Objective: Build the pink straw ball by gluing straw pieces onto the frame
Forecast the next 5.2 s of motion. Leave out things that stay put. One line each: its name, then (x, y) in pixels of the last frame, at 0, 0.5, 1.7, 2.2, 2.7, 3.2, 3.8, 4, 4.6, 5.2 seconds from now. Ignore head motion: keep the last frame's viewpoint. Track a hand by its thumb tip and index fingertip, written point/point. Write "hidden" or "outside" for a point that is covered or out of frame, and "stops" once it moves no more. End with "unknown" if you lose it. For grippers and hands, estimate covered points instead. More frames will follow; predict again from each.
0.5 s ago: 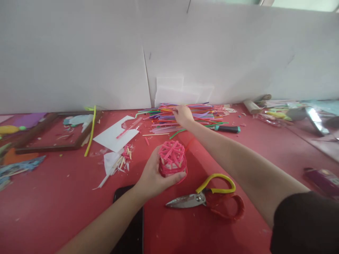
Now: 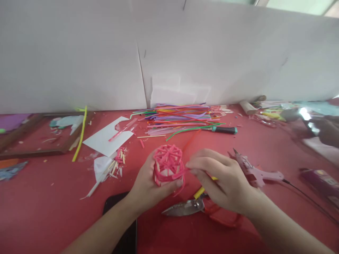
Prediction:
pink straw ball frame: (169, 166) (173, 165) (174, 168) (175, 167) (174, 168) (178, 174) (180, 178) stops
short dark pink straw: (180, 174) (185, 178) (187, 180) (187, 179) (190, 176) (196, 177) (194, 169) stops
left hand: (181, 180)/(169, 155) (183, 187)/(163, 146) (180, 189)/(168, 148) (178, 184)/(171, 149) (177, 182)/(172, 150) (179, 194)/(178, 157) (180, 198)/(181, 160) (179, 199)/(180, 159) (180, 197)/(179, 161) (180, 195)/(183, 159)
right hand: (196, 170)/(184, 172) (188, 181)/(185, 181) (192, 182)/(190, 183) (191, 181)/(189, 181) (195, 177)/(192, 175) (201, 168)/(199, 166) (194, 166)/(194, 159) (194, 167)/(191, 163) (193, 165)/(193, 160) (192, 161)/(193, 156)

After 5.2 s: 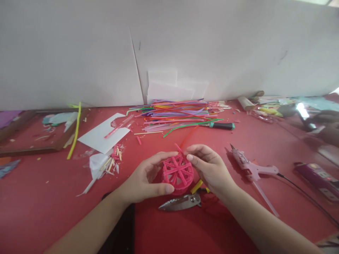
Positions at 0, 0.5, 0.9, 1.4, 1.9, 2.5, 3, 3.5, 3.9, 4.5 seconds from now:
pink straw ball frame: (178, 174) (177, 173) (177, 174) (177, 173) (177, 174) (177, 172) (174, 173) (169, 171) (165, 170) (161, 169)
short dark pink straw: (190, 165) (187, 163) (188, 164) (190, 165) (190, 166) (193, 169) (191, 195) (200, 199) (192, 190) (185, 182)
left hand: (175, 190)/(179, 155) (174, 190)/(169, 143) (174, 190)/(170, 141) (176, 191)/(172, 152) (174, 190)/(169, 161) (176, 204)/(169, 148) (180, 194)/(175, 154) (178, 190)/(173, 157) (175, 184)/(168, 155) (170, 181)/(164, 155)
right hand: (188, 156)/(189, 152) (186, 158)/(187, 150) (186, 158)/(187, 150) (186, 157)/(188, 151) (187, 157)/(188, 151) (193, 149)/(186, 150) (192, 162)/(190, 152) (180, 168)/(179, 161) (185, 171)/(185, 171) (194, 174)/(187, 176)

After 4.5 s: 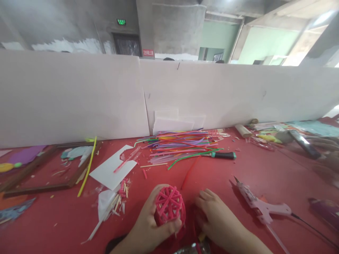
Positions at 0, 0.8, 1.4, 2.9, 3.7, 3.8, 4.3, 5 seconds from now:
short dark pink straw: (194, 224) (196, 181) (201, 176) stops
long light pink straw: hidden hidden hidden hidden hidden hidden (169, 143) (187, 107)
left hand: (179, 223)/(172, 191) (171, 206)/(165, 188) (172, 212)/(167, 190) (172, 211)/(166, 190) (172, 211)/(165, 185) (171, 211)/(165, 185) (173, 212)/(168, 192) (175, 218)/(166, 185)
right hand: (204, 213)/(197, 215) (197, 165)/(196, 168) (172, 139)/(172, 135) (176, 140)/(176, 136) unknown

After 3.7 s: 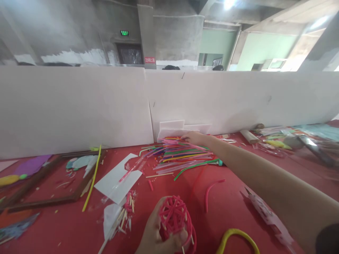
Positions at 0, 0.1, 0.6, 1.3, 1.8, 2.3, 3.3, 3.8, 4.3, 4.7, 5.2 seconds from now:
pink straw ball frame: (175, 219) (176, 220) (176, 220) (176, 219) (181, 220) (187, 225) (195, 239) (195, 237) (195, 243) outside (182, 220)
long light pink straw: hidden hidden (174, 151) (193, 117) (214, 218) (229, 250) (233, 251) (234, 250) (234, 249) (235, 251) (222, 237)
left hand: (183, 230)/(174, 199) (183, 231)/(173, 198) (185, 231)/(177, 207) (187, 239)/(174, 198) (190, 234)/(178, 198) (199, 243)/(186, 203) outside/(190, 206) outside/(188, 205) outside/(187, 210) outside/(193, 220) (181, 222)/(173, 191)

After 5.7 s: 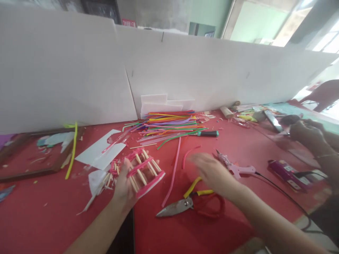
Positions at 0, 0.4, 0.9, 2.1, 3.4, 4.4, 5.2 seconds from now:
pink straw ball frame: (144, 173) (157, 176) (158, 174) (157, 175) (156, 175) (156, 175) (151, 165)
pink hot glue gun: (233, 169) (229, 169) (211, 174) (200, 190) (203, 184) (203, 180) (230, 164)
left hand: (132, 155)/(145, 153) (154, 171)/(154, 173) (165, 177)/(153, 158) (165, 182)/(151, 160) (165, 181)/(151, 160) (165, 179)/(150, 163) (161, 167)/(149, 158)
right hand: (202, 166)/(188, 162) (241, 168)/(231, 162) (199, 173)/(195, 165) (200, 190)/(194, 188) (201, 189)/(199, 185) (202, 183)/(198, 181) (232, 156)/(222, 153)

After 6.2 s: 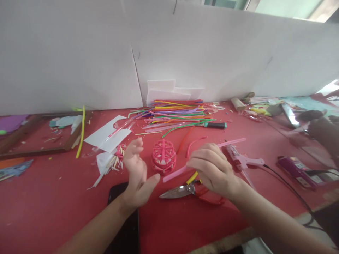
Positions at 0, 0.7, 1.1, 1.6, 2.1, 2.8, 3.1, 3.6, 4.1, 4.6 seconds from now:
pink straw ball frame: (164, 156) (164, 156) (164, 156) (164, 156) (164, 156) (165, 154) (167, 156) (169, 158) (170, 159) (172, 162)
long light pink straw: (201, 157) (191, 153) (183, 152) (184, 151) (182, 152) (182, 151) (182, 150) (183, 156) (184, 158) (184, 163)
left hand: (161, 169)/(147, 150) (163, 170)/(162, 174) (159, 169)/(159, 172) (161, 169)/(164, 170) (160, 166)/(160, 171) (156, 163)/(154, 166) (156, 162)/(155, 167) (158, 165)/(155, 169) (158, 167)/(158, 170) (159, 167)/(157, 171)
right hand: (198, 163)/(186, 168) (187, 158)/(184, 159) (184, 154)/(180, 156) (187, 153)/(183, 156) (184, 153)/(181, 155) (182, 152)/(179, 154) (181, 154)/(177, 147) (182, 161)/(178, 156) (183, 163)/(183, 157) (183, 166)/(181, 156)

